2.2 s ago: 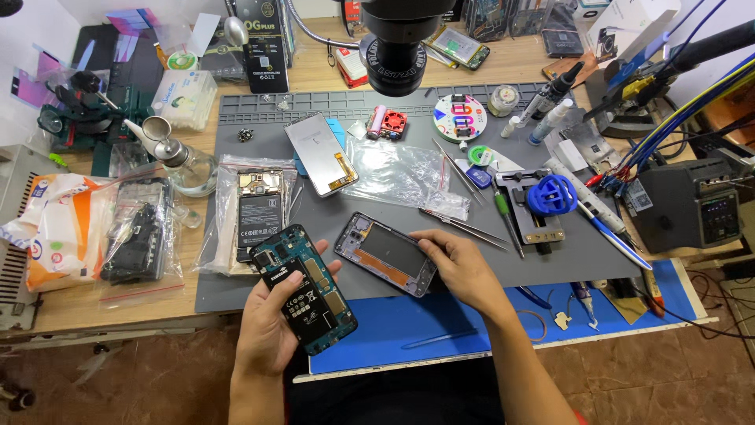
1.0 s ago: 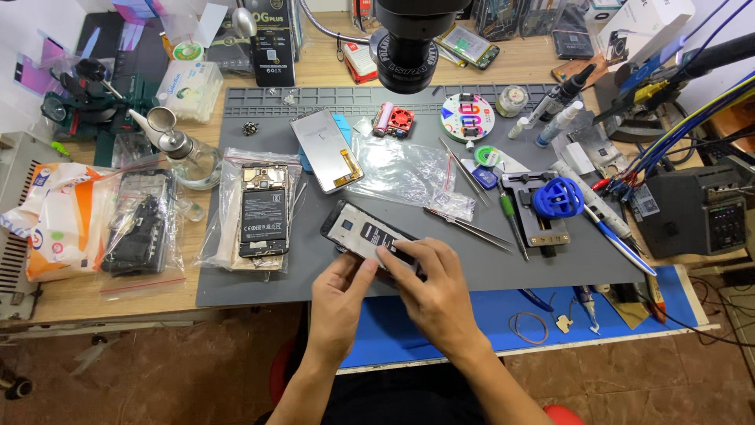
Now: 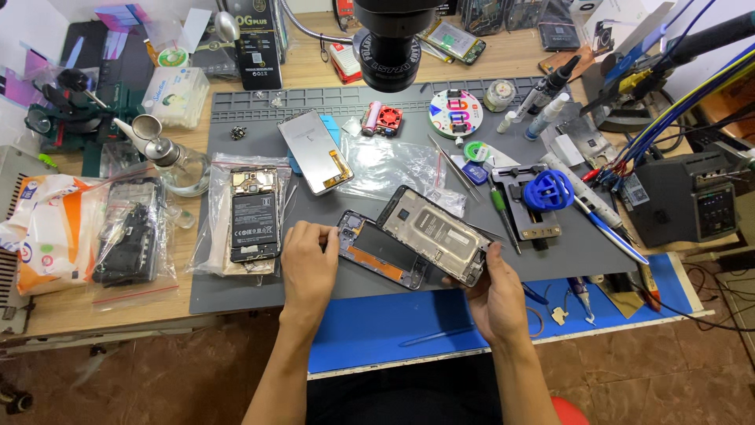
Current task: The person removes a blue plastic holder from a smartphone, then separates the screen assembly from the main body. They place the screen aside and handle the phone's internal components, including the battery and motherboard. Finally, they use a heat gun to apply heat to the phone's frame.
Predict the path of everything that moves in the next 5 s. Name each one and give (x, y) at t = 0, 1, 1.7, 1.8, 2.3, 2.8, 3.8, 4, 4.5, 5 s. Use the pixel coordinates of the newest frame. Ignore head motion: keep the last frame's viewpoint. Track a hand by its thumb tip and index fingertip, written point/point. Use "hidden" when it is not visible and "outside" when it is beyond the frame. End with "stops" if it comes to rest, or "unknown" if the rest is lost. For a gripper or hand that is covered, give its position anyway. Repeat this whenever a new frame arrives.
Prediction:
phone main body with battery and motherboard: (434, 235) (411, 246) (397, 244) (397, 244) (396, 242) (396, 240) (379, 245) (373, 247) (369, 242) (367, 250)
dark blue phone back cover: (381, 251) (352, 239) hidden hidden hidden hidden (378, 223) (372, 226) (367, 237) (361, 250)
left hand: (334, 230)/(332, 237) (336, 241)/(335, 224) (335, 240)/(345, 222) (336, 240)/(344, 221) (335, 242)/(348, 222) (337, 242)/(349, 222) (322, 237)/(339, 220) (313, 234)/(334, 221) (338, 268)/(325, 206) (363, 237)/(339, 188)
right hand: (499, 240)/(463, 242) (477, 235)/(446, 254) (457, 220)/(431, 240) (457, 221)/(430, 239) (456, 221)/(432, 240) (459, 227)/(448, 215) (439, 225)/(422, 216) (440, 231)/(417, 218) (435, 240)/(423, 220) (375, 293)/(371, 245)

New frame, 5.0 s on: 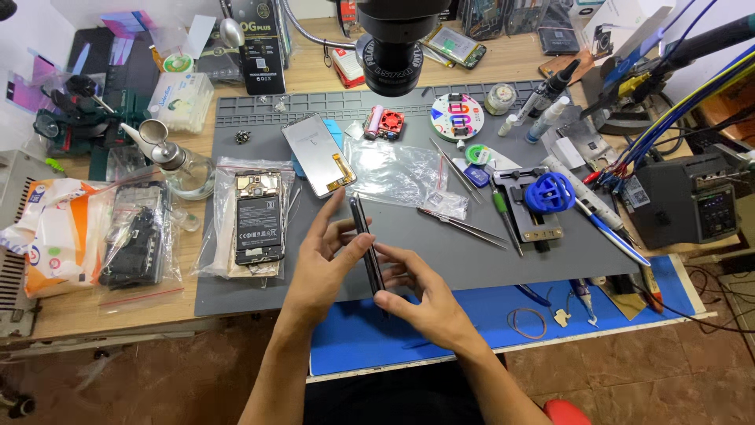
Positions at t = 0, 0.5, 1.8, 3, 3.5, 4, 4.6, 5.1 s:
phone main body with battery and motherboard: (370, 251) (385, 244) (378, 229) (343, 236) (355, 238) (387, 248) stops
dark blue phone back cover: (365, 251) (377, 257) (368, 231) hidden hidden (387, 239) (385, 239) (396, 236)
left hand: (367, 238)/(343, 190) (388, 269)/(364, 198) (385, 261)/(355, 188) (349, 232)/(344, 195) (331, 223)/(337, 197) (373, 249)/(380, 229) (366, 240)/(379, 237) (368, 250)/(382, 235)
right hand: (378, 294)/(374, 246) (395, 293)/(392, 242) (377, 293)/(388, 237) (410, 268)/(400, 235) (410, 262)/(392, 248) (420, 240)/(410, 228) (412, 237)/(404, 230) (428, 247)/(414, 240)

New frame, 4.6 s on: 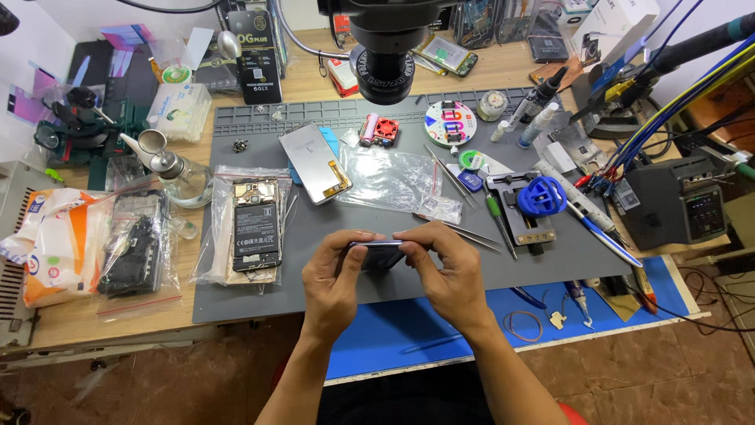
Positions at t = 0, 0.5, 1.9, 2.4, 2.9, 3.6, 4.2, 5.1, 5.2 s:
phone main body with battery and motherboard: (379, 254) (383, 254) (376, 275) (372, 266) (377, 252) (393, 255) (387, 262) (377, 263) (373, 267)
dark blue phone back cover: (379, 243) (389, 241) (375, 269) (372, 256) (365, 236) (395, 251) (387, 259) (377, 255) (373, 258)
left hand: (360, 245)/(372, 242) (362, 255)/(376, 240) (362, 283)/(371, 267) (335, 268)/(350, 251) (345, 258)/(354, 232) (380, 260)/(392, 248) (359, 269)/(368, 258) (329, 258)/(348, 254) (328, 257)/(347, 253)
right hand: (405, 241)/(397, 235) (421, 251)/(407, 244) (394, 268)/(391, 262) (406, 255)/(402, 251) (415, 248)/(404, 239) (418, 256)/(411, 225) (422, 247)/(406, 248) (427, 244)/(409, 244) (411, 251)/(397, 243)

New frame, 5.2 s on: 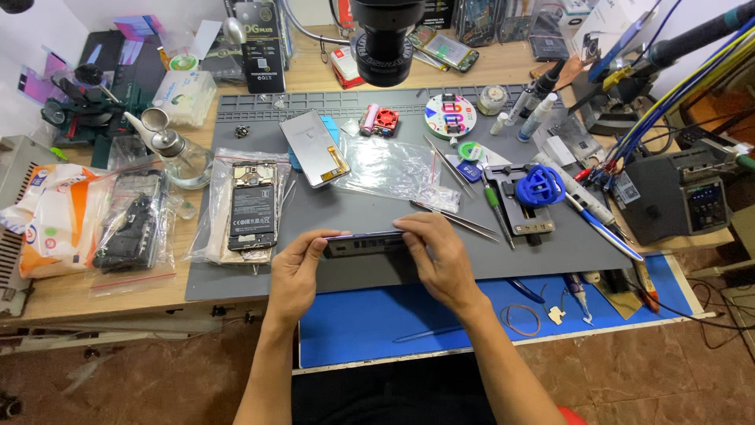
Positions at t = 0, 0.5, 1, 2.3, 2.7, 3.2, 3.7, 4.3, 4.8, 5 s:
phone main body with battery and motherboard: (366, 244) (352, 243) (355, 243) (369, 231) (366, 229) (371, 238) (372, 237) (417, 199) (373, 230) (366, 238)
dark blue phone back cover: (366, 235) (348, 234) (348, 232) (362, 235) (359, 231) hidden hidden (417, 199) hidden hidden
left hand: (321, 232)/(341, 230) (320, 234)/(341, 232) (320, 233)/(339, 229) (373, 241)/(329, 181) (362, 232)/(327, 183) (315, 219)/(309, 193) (322, 216)/(326, 202) (319, 214)/(331, 203) (307, 214)/(314, 202) (309, 216)/(316, 203)
right hand: (405, 229)/(391, 221) (376, 234)/(359, 233) (374, 233)/(358, 231) (380, 240)/(369, 215) (371, 258)/(366, 217) (381, 278)/(383, 214) (390, 273)/(386, 213) (458, 199)/(403, 206) (386, 265)/(387, 211) (380, 270)/(374, 223)

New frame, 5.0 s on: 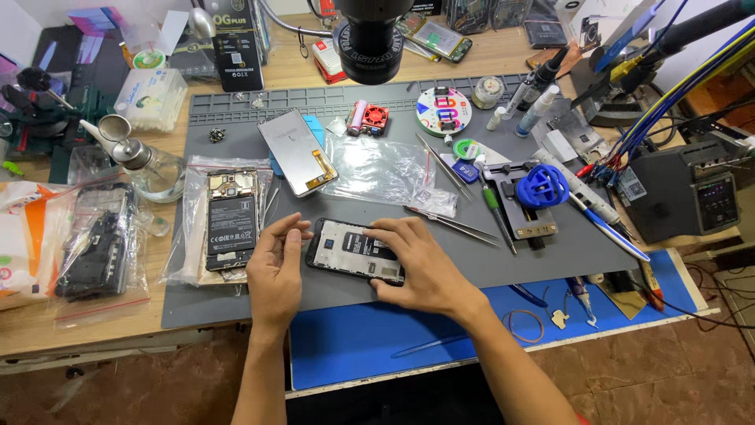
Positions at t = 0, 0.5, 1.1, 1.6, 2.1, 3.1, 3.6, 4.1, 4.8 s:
small clear plastic bag of phone parts: (434, 201) (429, 202) (417, 181) (407, 166) (412, 171) (402, 175) (374, 200) (366, 207) (319, 208)
metal tweezers: (452, 224) (452, 224) (452, 224) (452, 224) (452, 224) (452, 224) (452, 224) (447, 218) (453, 203)
left hand: (294, 232)/(301, 217) (298, 234)/(305, 219) (388, 198)/(379, 166) (412, 162)/(401, 155) (407, 169)/(403, 162) (387, 159)/(389, 145) (341, 188)/(347, 204) (327, 195)/(331, 199) (308, 197)/(314, 192)
right hand: (375, 286)/(366, 234) (437, 206)/(441, 196) (420, 187)/(425, 173) (405, 181)/(411, 158) (436, 168)/(437, 146) (436, 169)/(442, 154) (404, 191)/(402, 199) (418, 205)/(418, 189) (448, 202)/(447, 197)

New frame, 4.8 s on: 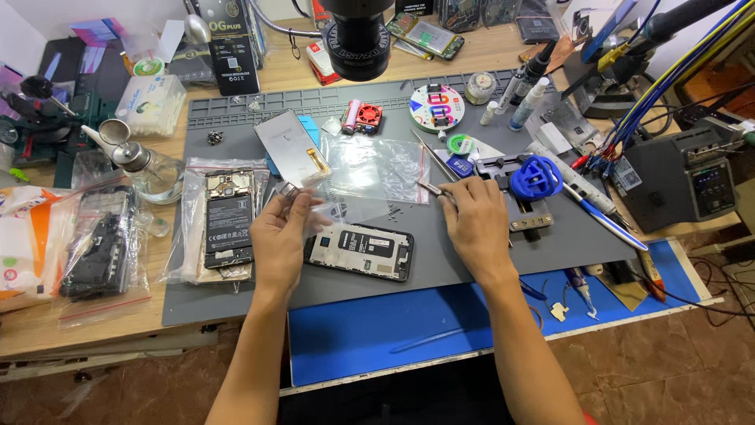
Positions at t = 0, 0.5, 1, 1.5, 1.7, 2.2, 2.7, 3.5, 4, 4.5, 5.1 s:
small clear plastic bag of phone parts: (314, 204) (290, 187) (286, 189) (358, 151) (373, 162) (380, 175) (374, 175) (374, 171) (358, 165) (357, 165) (360, 172)
metal tweezers: (440, 192) (423, 186) stops
left hand: (304, 195)/(310, 190) (294, 213)/(274, 192) (292, 206)/(283, 195) (357, 151)/(364, 145) (386, 166)/(382, 136) (384, 160)/(393, 146) (388, 166)/(387, 160) (380, 158)/(384, 152) (353, 147)/(352, 126) (352, 144)/(353, 134) (362, 148)/(364, 144)
right hand: (443, 198)/(442, 192) (393, 217)/(398, 210) (393, 215)/(401, 210) (424, 195)/(429, 195) (437, 176)/(441, 175) (398, 170)/(401, 170) (410, 139)/(411, 136) (430, 123)/(427, 117) (389, 216)/(391, 211) (386, 213)/(393, 207) (388, 210)/(403, 204)

